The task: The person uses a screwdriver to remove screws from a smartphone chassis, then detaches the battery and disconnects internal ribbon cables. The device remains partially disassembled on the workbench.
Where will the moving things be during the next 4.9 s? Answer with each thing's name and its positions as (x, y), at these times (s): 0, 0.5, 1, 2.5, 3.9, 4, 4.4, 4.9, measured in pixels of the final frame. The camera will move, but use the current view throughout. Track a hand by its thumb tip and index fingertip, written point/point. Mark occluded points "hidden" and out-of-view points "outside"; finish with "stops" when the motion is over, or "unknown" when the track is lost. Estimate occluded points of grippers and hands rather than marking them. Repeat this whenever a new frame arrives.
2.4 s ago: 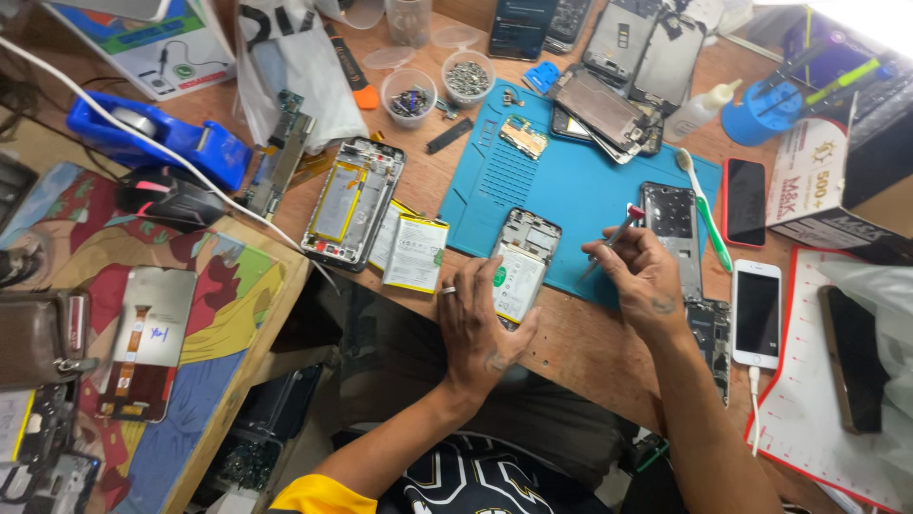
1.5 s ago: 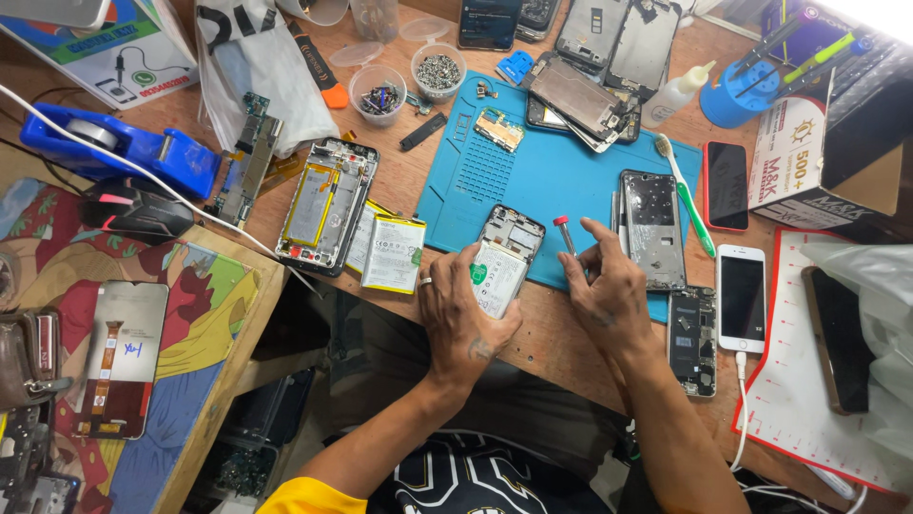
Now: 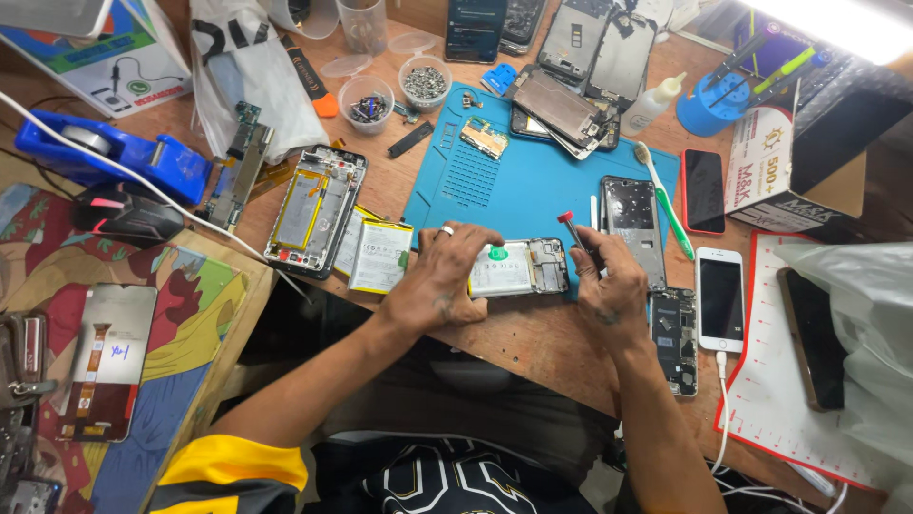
precision screwdriver with red cap: (579, 241) (569, 241) (542, 290) (580, 234) (558, 227) (556, 224) (556, 226) (564, 231)
left hand: (486, 312)/(499, 240) (485, 283)/(489, 217) (478, 237)/(471, 208) (516, 309)/(513, 243) (510, 306)/(510, 248) stops
right hand: (572, 248)/(578, 226) (564, 246)/(571, 239) (532, 297)/(543, 298) (571, 240)/(602, 208) (543, 237)/(557, 195) (548, 232)/(565, 192) (551, 229)/(563, 195) (551, 230)/(571, 202)

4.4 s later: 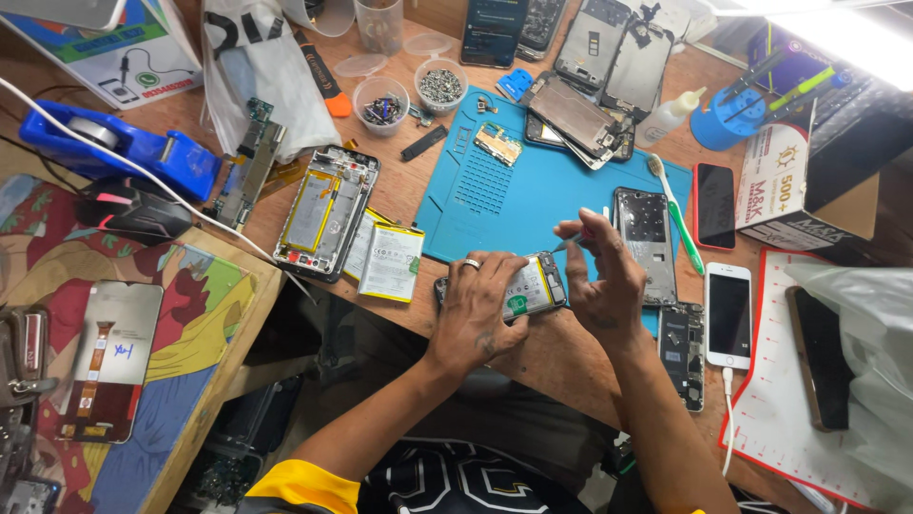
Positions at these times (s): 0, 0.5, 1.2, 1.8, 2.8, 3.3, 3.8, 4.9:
precision screwdriver with red cap: (573, 240) (581, 245) (588, 240) (581, 239) (597, 247) (601, 246) (604, 247) (570, 246)
left hand: (521, 318)/(524, 259) (523, 318)/(522, 260) (528, 319)/(523, 251) (537, 283)/(540, 245) (543, 253)/(535, 252) (534, 230)/(525, 230) (441, 74)/(429, 74) (546, 307)/(530, 248)
right hand: (567, 243)/(583, 209) (567, 243)/(590, 216) (570, 245)/(597, 217) (574, 244)/(600, 208) (591, 253)/(634, 220) (593, 253)/(636, 219) (595, 254)/(635, 221) (565, 250)/(594, 219)

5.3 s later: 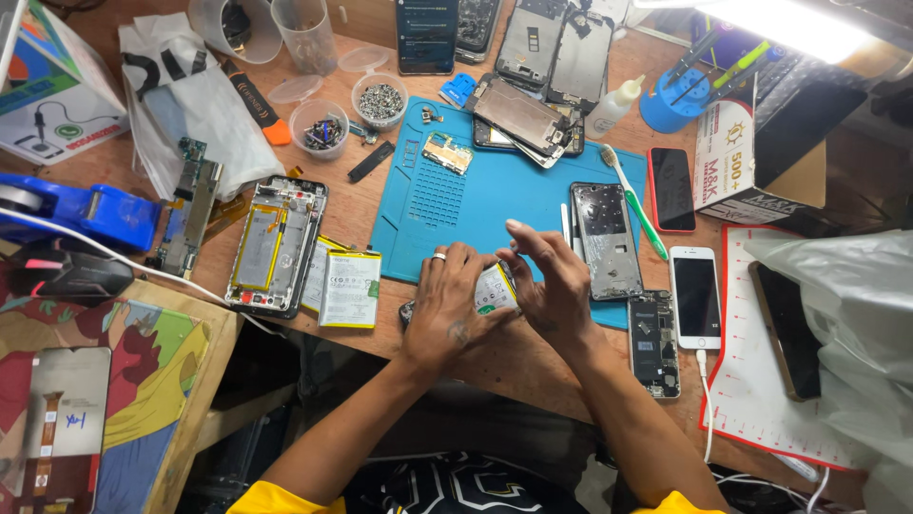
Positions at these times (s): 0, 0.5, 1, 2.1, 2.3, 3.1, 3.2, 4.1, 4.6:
precision screwdriver with red cap: (515, 250) (517, 257) (518, 254) (523, 250) (523, 250) (536, 245) (537, 247) (534, 254) (551, 249)
left hand: (526, 316)/(493, 257) (523, 317)/(492, 259) (522, 320)/(492, 259) (518, 318)/(491, 259) (515, 316)/(490, 259) (510, 310)/(490, 258) (507, 299)/(490, 259) (501, 273)/(494, 262) (416, 136)/(404, 144)
right hand: (503, 254)/(515, 222) (508, 262)/(508, 237) (515, 261)/(515, 232) (517, 254)/(528, 220) (509, 261)/(526, 229) (536, 249)/(554, 219) (536, 252)/(554, 220) (534, 258)/(553, 228) (548, 254)/(571, 225)

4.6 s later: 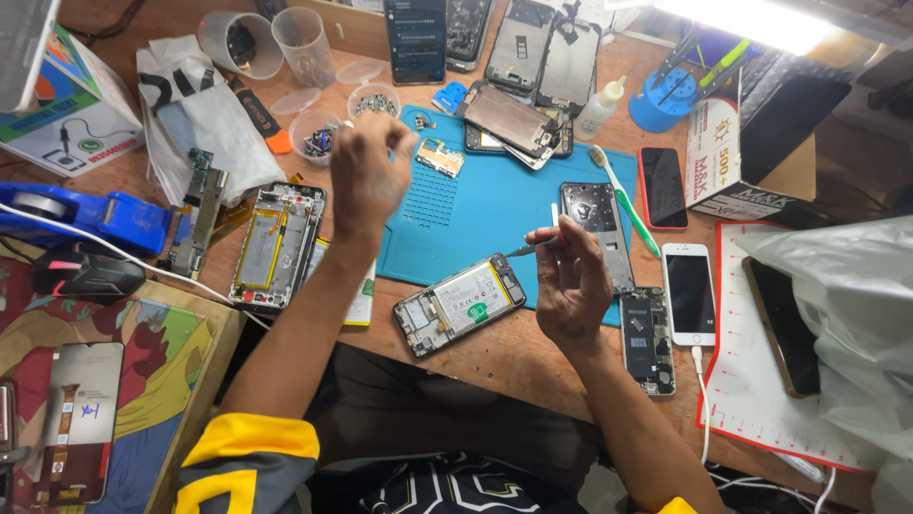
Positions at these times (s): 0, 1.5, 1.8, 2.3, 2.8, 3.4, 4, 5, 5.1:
precision screwdriver with red cap: (541, 246) (522, 250) (515, 255) (521, 256) (521, 257) (523, 259) (521, 247) (526, 248) (531, 247)
left hand: (413, 139)/(402, 147) (513, 317)/(491, 255) (517, 314)/(488, 257) (521, 316)/(490, 258) (514, 316)/(489, 257) (520, 320)/(488, 259) (512, 312)/(489, 255) stops
right hand: (539, 251)/(559, 221) (506, 261)/(527, 225) (506, 264)/(510, 236) (514, 259)/(521, 232) (510, 263)/(518, 240) (517, 264)/(519, 240) (511, 260)/(527, 225) (522, 254)/(541, 217) (528, 253)/(547, 217)

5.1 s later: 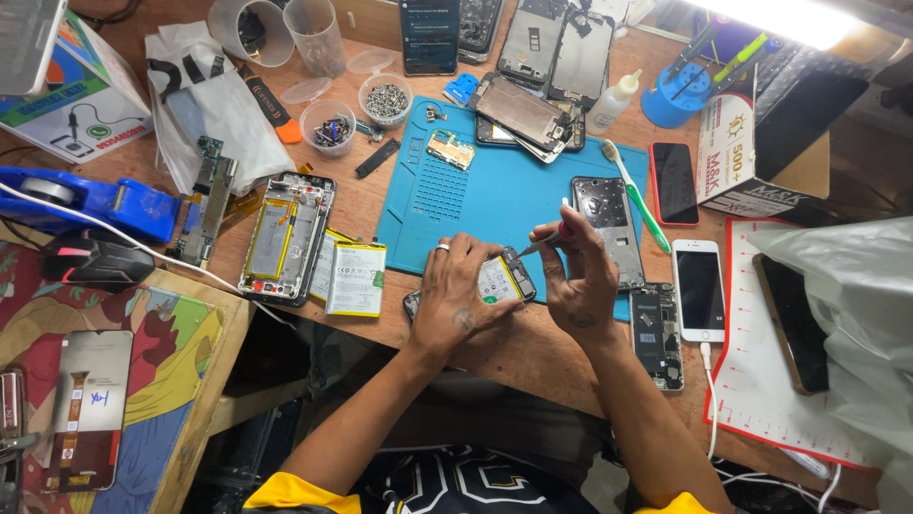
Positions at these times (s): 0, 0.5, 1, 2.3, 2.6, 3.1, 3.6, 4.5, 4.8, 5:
precision screwdriver with red cap: (544, 241) (538, 246) (536, 248) (561, 242) (565, 241) (542, 241) (543, 244) stops
left hand: (523, 308)/(499, 250) (531, 310)/(498, 250) (520, 308)/(497, 248) (419, 127)/(417, 123) (382, 77)/(388, 58) (525, 307)/(501, 236) (518, 308)/(500, 247) stops
right hand: (540, 248)/(561, 211) (532, 251)/(548, 216) (528, 252)/(535, 225) (555, 249)/(585, 218) (558, 245)/(589, 214) (535, 248)/(555, 216) (536, 249)/(553, 218) (535, 246)/(550, 221) (523, 252)/(542, 222) (525, 253)/(535, 227)

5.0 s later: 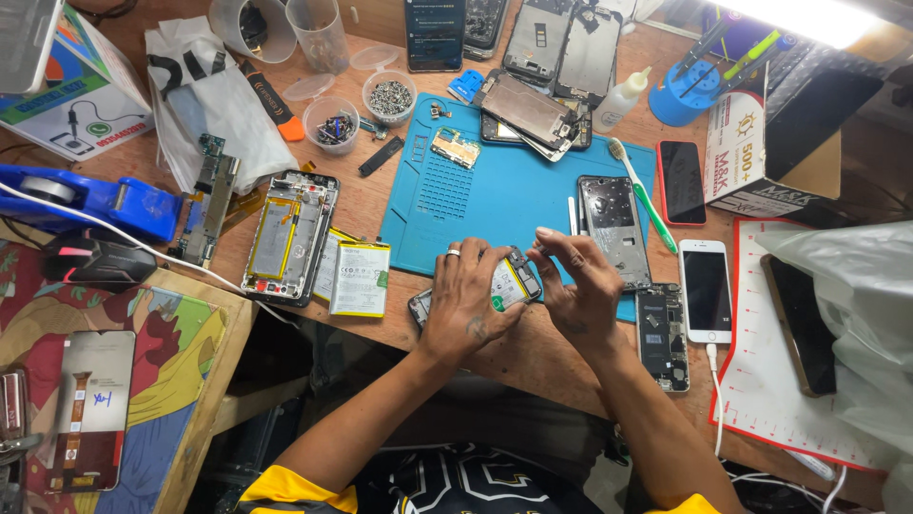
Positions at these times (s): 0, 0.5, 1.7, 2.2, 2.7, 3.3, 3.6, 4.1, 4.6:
precision screwdriver with red cap: (544, 251) (542, 253) (546, 250) (546, 252) (544, 250) (548, 249) (558, 250) (567, 249) (570, 244)
left hand: (525, 308)/(506, 249) (525, 312)/(505, 251) (522, 312)/(504, 252) (524, 314)/(504, 254) (522, 313)/(504, 251) (522, 312)/(505, 252) (529, 312)/(504, 252) (510, 257)/(506, 257) (380, 87)/(394, 67)
right hand: (530, 255)/(540, 229) (538, 254)/(539, 233) (545, 250)/(554, 221) (533, 258)/(544, 233) (542, 250)/(551, 220) (536, 254)/(551, 222) (555, 252)/(579, 223) (566, 254)/(598, 223) (566, 247)/(597, 217)

